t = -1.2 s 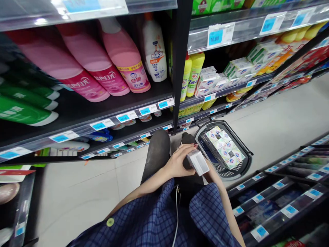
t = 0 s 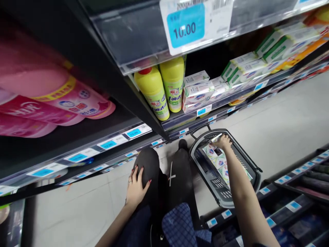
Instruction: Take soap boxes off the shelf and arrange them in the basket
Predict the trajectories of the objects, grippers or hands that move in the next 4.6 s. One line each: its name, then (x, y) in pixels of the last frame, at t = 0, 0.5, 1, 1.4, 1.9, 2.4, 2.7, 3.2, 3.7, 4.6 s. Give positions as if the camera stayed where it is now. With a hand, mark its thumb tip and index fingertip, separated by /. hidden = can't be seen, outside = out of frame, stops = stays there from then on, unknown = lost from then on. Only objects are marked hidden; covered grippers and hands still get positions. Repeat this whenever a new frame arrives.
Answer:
white and green soap box: (244, 65) (244, 65) (244, 65) (244, 65) (244, 65) (241, 70) (245, 88) (196, 241) outside outside
white and green soap box: (246, 75) (246, 75) (246, 75) (246, 75) (246, 75) (239, 83) (239, 103) (184, 223) (202, 238) (197, 223)
right hand: (211, 144)/(222, 135) (213, 138)/(216, 135) (212, 140)/(214, 139) (212, 140)/(214, 139) (217, 136)/(218, 134) (240, 70)/(237, 57) (233, 113)/(249, 81) (203, 228)/(189, 216) outside/(216, 242) outside

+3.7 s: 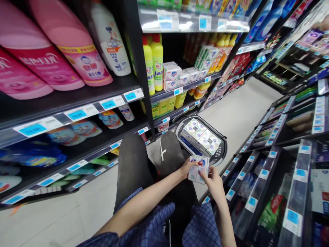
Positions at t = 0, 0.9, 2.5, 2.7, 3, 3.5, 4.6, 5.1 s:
white and green soap box: (203, 169) (215, 160) (202, 165) (205, 164) (208, 166) (213, 143) stops
white and green soap box: (194, 169) (190, 165) (187, 170) (187, 169) (189, 167) stops
left hand: (201, 165)/(202, 161) (190, 156)/(195, 157) (187, 161)/(193, 161) unknown
right hand: (200, 170)/(205, 169) (213, 168)/(213, 155) (195, 173)/(204, 156) (203, 175)/(210, 157) (211, 177)/(213, 162) (212, 152)/(217, 144) (213, 154)/(215, 146) (213, 155)/(215, 146)

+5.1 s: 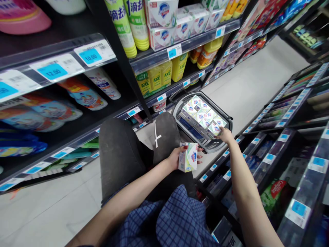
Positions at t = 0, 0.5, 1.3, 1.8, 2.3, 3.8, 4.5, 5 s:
white and green soap box: (188, 157) (188, 157) (188, 157) (190, 155) (234, 161) (199, 157) (203, 157) (206, 163)
left hand: (186, 148)/(197, 147) (186, 148)/(197, 147) (186, 148)/(197, 146) (187, 140)/(196, 145) (187, 138)/(198, 146) (188, 159)/(195, 153) (192, 156)/(199, 146) (207, 175)/(205, 152)
right hand: (215, 138)/(219, 128) (215, 137)/(219, 128) (214, 138)/(219, 128) (196, 168)/(201, 138) (220, 157)/(214, 135) (204, 162)/(208, 147) (209, 166)/(214, 154) (213, 158)/(198, 148)

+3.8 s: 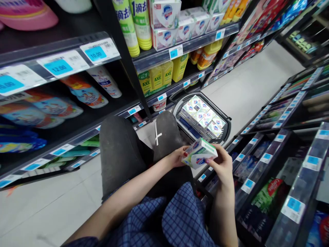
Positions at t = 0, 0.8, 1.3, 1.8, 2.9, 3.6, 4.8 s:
white and green soap box: (199, 154) (203, 154) (205, 161) (193, 149) (207, 116) stops
left hand: (188, 156)/(196, 150) (192, 153)/(200, 143) (206, 171)/(205, 149) (198, 151)/(189, 144) (195, 144)/(194, 140) (196, 145)/(195, 141) (197, 146)/(196, 142)
right hand: (204, 158)/(208, 144) (209, 162)/(214, 150) (212, 156)/(197, 146) (203, 153)/(202, 145) (203, 123)/(210, 110) (201, 125)/(209, 112) (210, 133)/(216, 125)

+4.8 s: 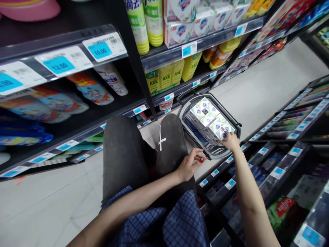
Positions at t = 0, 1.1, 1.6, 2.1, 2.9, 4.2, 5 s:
white and green soap box: hidden hidden hidden (287, 25) hidden hidden outside
white and green soap box with red label: hidden outside outside outside hidden hidden (193, 223)
left hand: (205, 159)/(204, 153) outside outside outside unknown

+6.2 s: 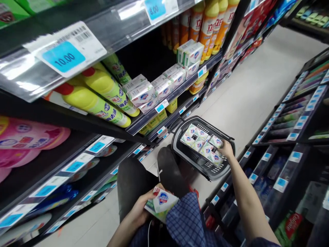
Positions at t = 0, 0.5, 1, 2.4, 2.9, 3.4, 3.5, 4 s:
white and green soap box: (216, 142) (215, 141) (214, 142) (212, 148) stops
white and green soap box with red label: (162, 203) (167, 201) (167, 202) (158, 224) outside outside outside (147, 243)
left hand: (160, 196)/(163, 193) (165, 194)/(167, 192) (165, 195)/(167, 193) outside/(144, 212) outside/(114, 246) outside/(111, 246) outside/(110, 245) outside
right hand: (218, 148)/(220, 141) (218, 148)/(219, 140) (217, 148)/(217, 139) outside/(183, 196) outside/(170, 217) outside/(169, 217) outside/(170, 213) (154, 221)/(154, 219)

